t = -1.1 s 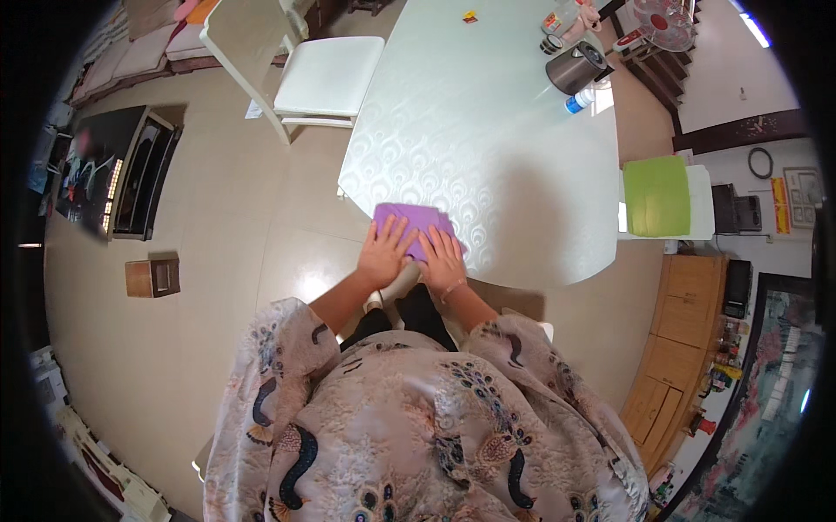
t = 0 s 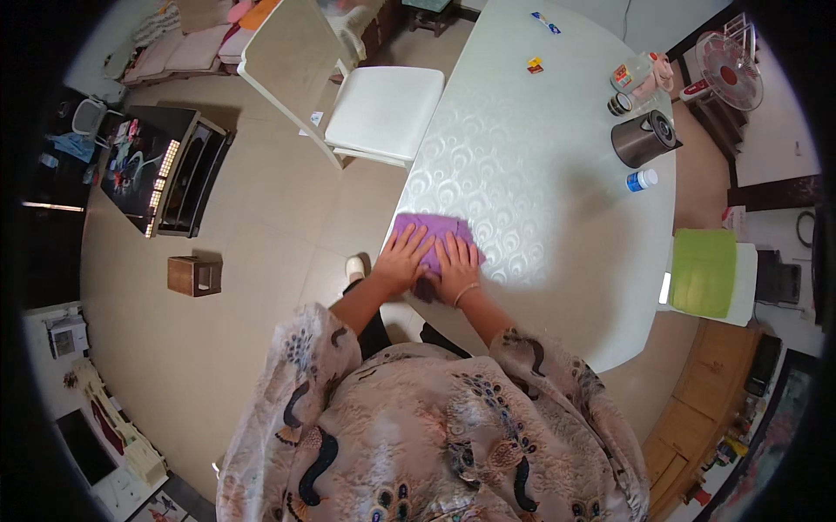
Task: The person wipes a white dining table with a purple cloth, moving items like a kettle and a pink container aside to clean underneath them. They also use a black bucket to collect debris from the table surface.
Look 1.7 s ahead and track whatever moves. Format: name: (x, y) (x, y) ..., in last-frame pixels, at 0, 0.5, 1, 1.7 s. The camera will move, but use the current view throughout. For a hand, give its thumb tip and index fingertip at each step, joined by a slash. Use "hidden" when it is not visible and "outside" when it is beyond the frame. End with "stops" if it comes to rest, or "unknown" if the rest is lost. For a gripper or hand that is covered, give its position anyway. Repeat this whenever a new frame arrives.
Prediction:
purple cloth: (434, 239) (439, 214) (474, 173) (454, 185)
left hand: (425, 266)/(431, 237) (420, 235)/(437, 211) (452, 187)/(474, 169) (426, 192)/(450, 183)
right hand: (429, 273)/(440, 239) (422, 245)/(446, 218) (453, 198)/(481, 180) (426, 207)/(454, 194)

